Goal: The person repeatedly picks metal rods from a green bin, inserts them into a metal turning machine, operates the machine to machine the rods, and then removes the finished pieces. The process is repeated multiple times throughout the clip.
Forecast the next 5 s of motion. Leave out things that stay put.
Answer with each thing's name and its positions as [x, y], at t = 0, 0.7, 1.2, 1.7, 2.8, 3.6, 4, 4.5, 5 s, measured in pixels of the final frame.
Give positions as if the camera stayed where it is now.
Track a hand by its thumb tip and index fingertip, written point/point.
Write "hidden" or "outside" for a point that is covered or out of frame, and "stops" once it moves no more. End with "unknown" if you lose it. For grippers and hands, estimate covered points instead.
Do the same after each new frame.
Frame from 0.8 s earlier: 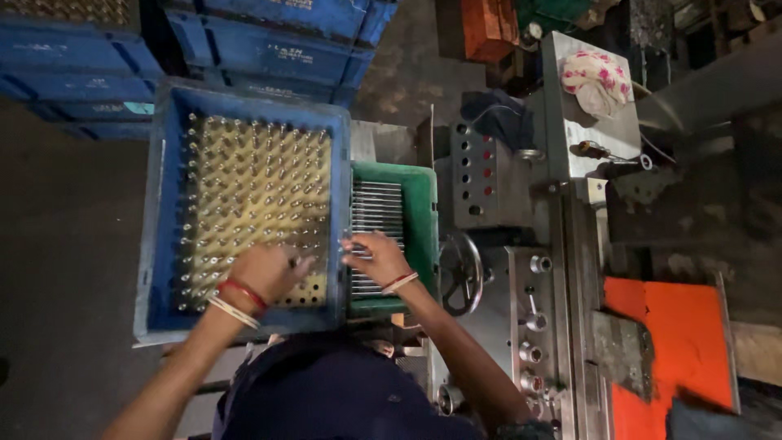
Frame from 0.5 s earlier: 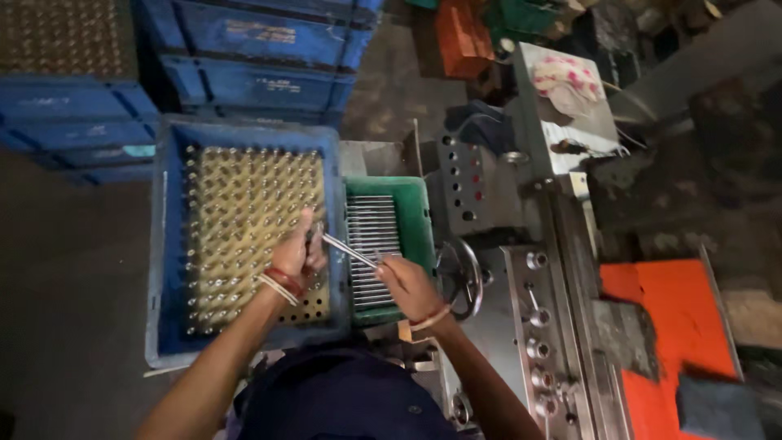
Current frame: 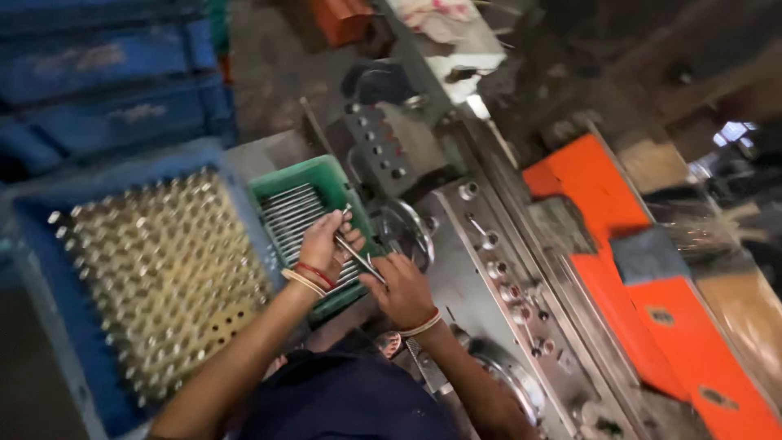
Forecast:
shiny metal rod: [359, 259] [389, 256] [380, 235] [343, 269] [511, 197] hidden hidden hidden hidden
left hand: [341, 208]/[349, 214] [396, 242]/[383, 264] [411, 224]/[398, 246] [344, 219]/[351, 224] [550, 165]/[551, 167] [758, 220]/[748, 225] [738, 250]/[730, 253] [718, 256]/[712, 258] [723, 255]/[717, 257]
right hand: [366, 276]/[376, 265] [411, 285]/[409, 270] [402, 282]/[410, 306] [466, 337]/[461, 360] [653, 432]/[669, 428] outside outside outside outside

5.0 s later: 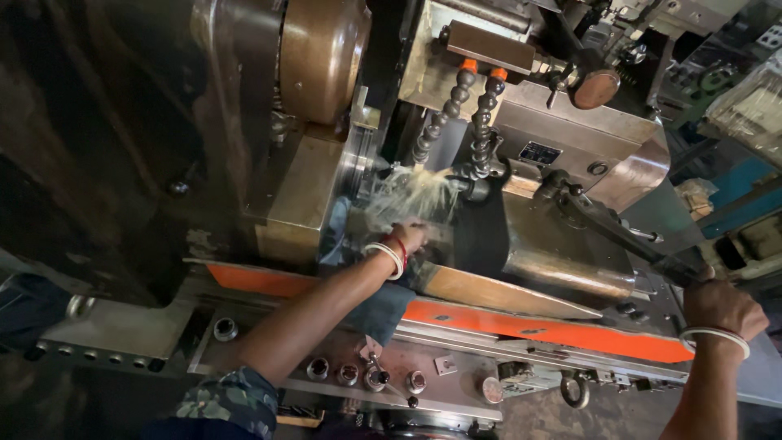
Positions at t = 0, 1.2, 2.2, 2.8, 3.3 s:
shiny metal rod: hidden [430, 220] [433, 216] [433, 213] [418, 175]
left hand: [442, 215]/[443, 215] [422, 151]/[425, 161] [408, 146]/[416, 158] [415, 161]/[421, 176] [388, 152]/[393, 148]

